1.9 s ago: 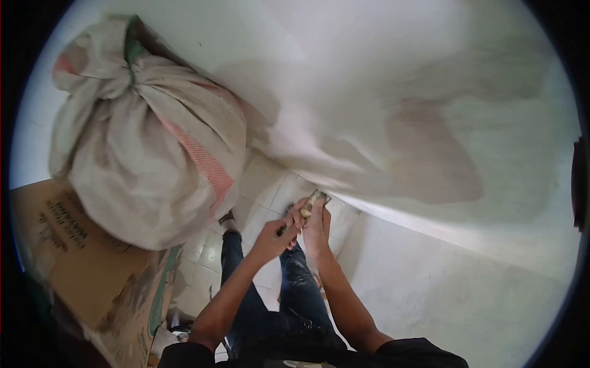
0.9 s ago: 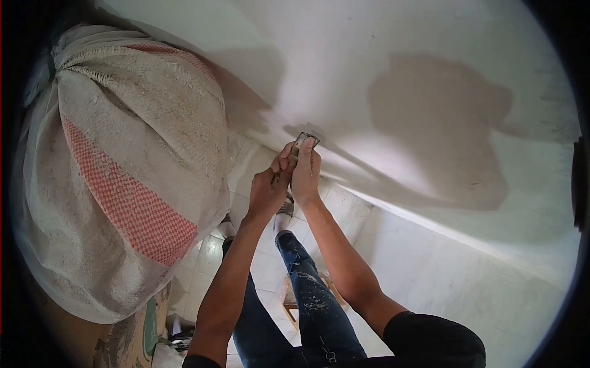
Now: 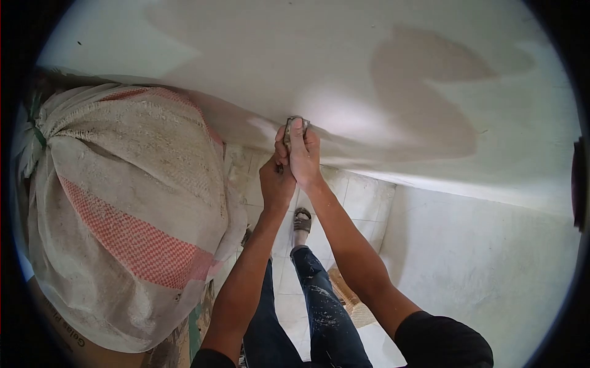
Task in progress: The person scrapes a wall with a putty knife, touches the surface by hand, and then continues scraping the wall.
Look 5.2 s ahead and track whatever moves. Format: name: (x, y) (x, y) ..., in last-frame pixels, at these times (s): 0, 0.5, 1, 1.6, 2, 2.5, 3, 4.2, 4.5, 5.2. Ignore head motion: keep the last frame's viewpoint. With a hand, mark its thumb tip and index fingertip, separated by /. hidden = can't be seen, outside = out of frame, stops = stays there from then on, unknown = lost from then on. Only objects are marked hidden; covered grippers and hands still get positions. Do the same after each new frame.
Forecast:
metal putty knife: (289, 140) (290, 132) (295, 154) (380, 175) (342, 163) (318, 135) (314, 133) (324, 124) (325, 122) (360, 104)
left hand: (290, 155)/(293, 161) (293, 148)/(295, 154) (292, 166)/(281, 158) (412, 116)/(387, 146) (365, 115)/(349, 149) (325, 117)/(319, 138) (320, 111)/(321, 135) (330, 97)/(328, 131) (333, 91)/(331, 128) (362, 68)/(356, 116)
right hand: (299, 118)/(280, 140) (301, 108)/(282, 133) (303, 148)/(290, 152) (406, 143)/(376, 139) (349, 157)/(326, 146) (319, 135)/(299, 143) (311, 134)/(291, 148) (322, 123)/(298, 140) (322, 125)/(302, 142) (342, 104)/(320, 118)

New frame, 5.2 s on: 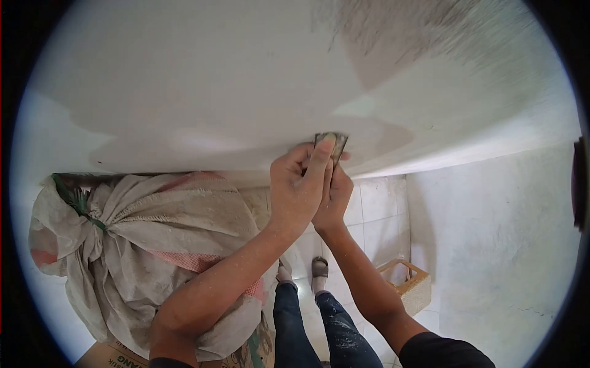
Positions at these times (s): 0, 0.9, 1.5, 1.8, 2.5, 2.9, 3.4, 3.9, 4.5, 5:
metal putty knife: (332, 159) (357, 122) (344, 97) (357, 107) (330, 144) (338, 141) (331, 154) (321, 172) (316, 164) (319, 160)
left hand: (324, 144)/(332, 168) (337, 112)/(365, 165) (314, 85)/(346, 153) (313, 92)/(343, 159) (313, 122)/(334, 169) (318, 127)/(338, 167) (323, 144)/(338, 174) (315, 144)/(333, 172) (311, 143)/(324, 179) (317, 144)/(327, 185)
right hand: (322, 161)/(312, 171) (345, 140)/(318, 151) (326, 135)/(301, 141) (328, 140)/(299, 152) (323, 153)/(299, 173) (326, 156)/(300, 162) (324, 162)/(304, 176) (316, 202)/(298, 205) (305, 200)/(290, 208) (306, 207)/(291, 219)

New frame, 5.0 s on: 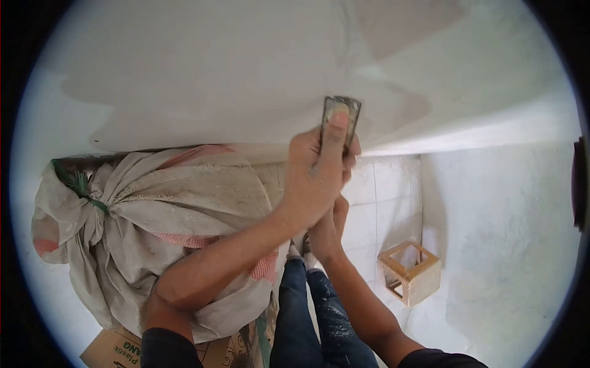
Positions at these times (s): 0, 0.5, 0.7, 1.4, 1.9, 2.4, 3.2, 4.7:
metal putty knife: (340, 131) (340, 131) (336, 133) (342, 132) (339, 120) (347, 134) (441, 312) (452, 295)
left hand: (341, 110)/(350, 157) (344, 111)/(348, 158) (345, 110)/(347, 156) (350, 111)/(352, 158) (349, 90)/(353, 146) (358, 118)/(355, 165) (404, 274)/(382, 268) (447, 331)/(421, 254)
right hand: (324, 183)/(308, 196) (318, 183)/(305, 195) (316, 177)/(304, 189) (318, 180)/(303, 197) (313, 171)/(297, 185) (323, 186)/(307, 204) (432, 325)/(434, 315) (524, 242)/(438, 290)

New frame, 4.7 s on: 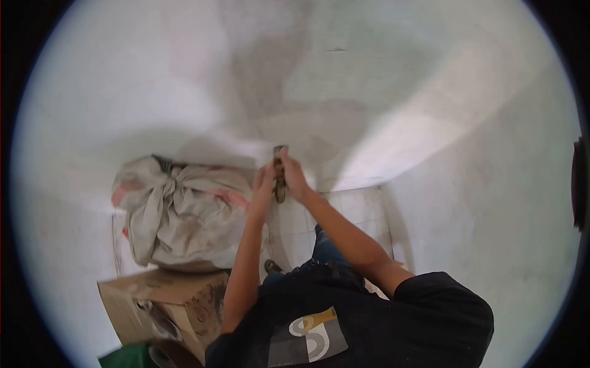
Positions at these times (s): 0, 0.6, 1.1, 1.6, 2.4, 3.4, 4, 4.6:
metal putty knife: (279, 171) (273, 171) (272, 169) (270, 164) stops
left hand: (269, 169)/(274, 167) (278, 173)/(283, 186) (275, 171)/(278, 182) (272, 167)/(275, 175) (271, 166)/(271, 175) (270, 169)/(274, 170) (266, 165)/(269, 165) (268, 165)/(271, 166)
right hand: (284, 151)/(273, 169) (272, 158)/(267, 167) (268, 160)/(265, 169) (267, 157)/(265, 166) stops

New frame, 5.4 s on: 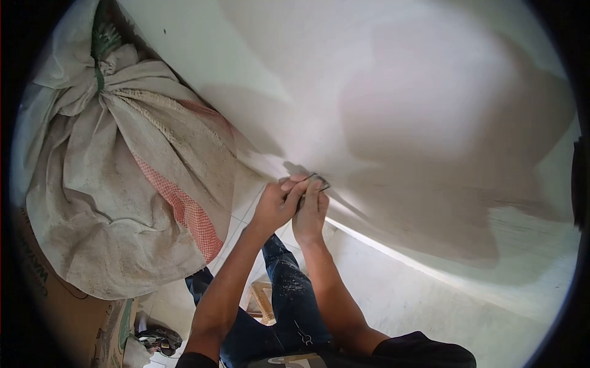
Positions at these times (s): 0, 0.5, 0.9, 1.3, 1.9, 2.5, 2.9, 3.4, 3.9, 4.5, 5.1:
metal putty knife: (306, 190) (325, 194) (312, 190) (315, 191) (323, 194) (310, 194) (314, 191) (321, 195) (370, 202) (360, 205) (389, 212)
left hand: (306, 188)/(309, 188) (313, 190)/(316, 186) (308, 187)/(312, 186) (310, 188)/(314, 190) (319, 192)/(320, 193) (307, 193)/(307, 201) (309, 189)/(312, 191) (318, 193)/(320, 193) (359, 201)/(359, 199) (348, 204)/(347, 203) (370, 214)/(370, 206)
right hand: (323, 181)/(296, 180) (335, 184)/(303, 185) (329, 184)/(299, 183) (329, 183)/(300, 182) (338, 186)/(308, 186) (321, 184)/(296, 182) (327, 184)/(299, 183) (337, 189)/(309, 184) (394, 201)/(348, 191) (382, 200)/(339, 194) (427, 211)/(375, 195)

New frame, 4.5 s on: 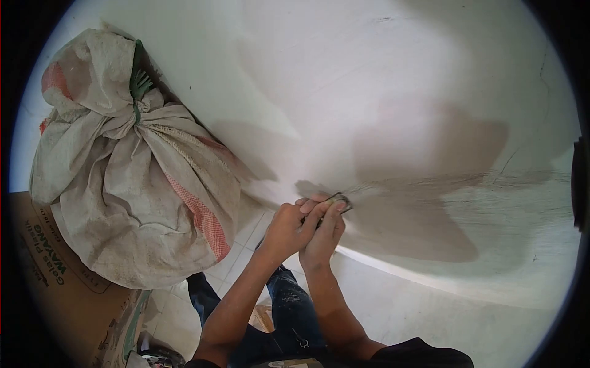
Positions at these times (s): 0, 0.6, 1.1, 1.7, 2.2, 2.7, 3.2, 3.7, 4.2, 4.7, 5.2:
metal putty knife: (329, 208) (346, 207) (330, 206) (324, 200) (350, 199) (325, 207) (316, 199) (298, 214) (281, 221) (269, 228) (258, 235)
left hand: (320, 208)/(322, 209) (334, 211)/(336, 207) (312, 211)/(317, 206) (312, 202)/(315, 200) (327, 204)/(332, 198) (317, 208)/(319, 212) (308, 195)/(312, 209) (290, 211)/(293, 231) (273, 214)/(285, 243) unknown
right hand: (344, 202)/(312, 200) (370, 202)/(331, 195) (344, 200)/(311, 197) (336, 194)/(305, 193) (363, 195)/(324, 190) (338, 199)/(308, 201) (320, 190)/(297, 186) (301, 207)/(280, 204) (289, 212)/(293, 188) (288, 203)/(332, 167) (269, 232)/(282, 202)

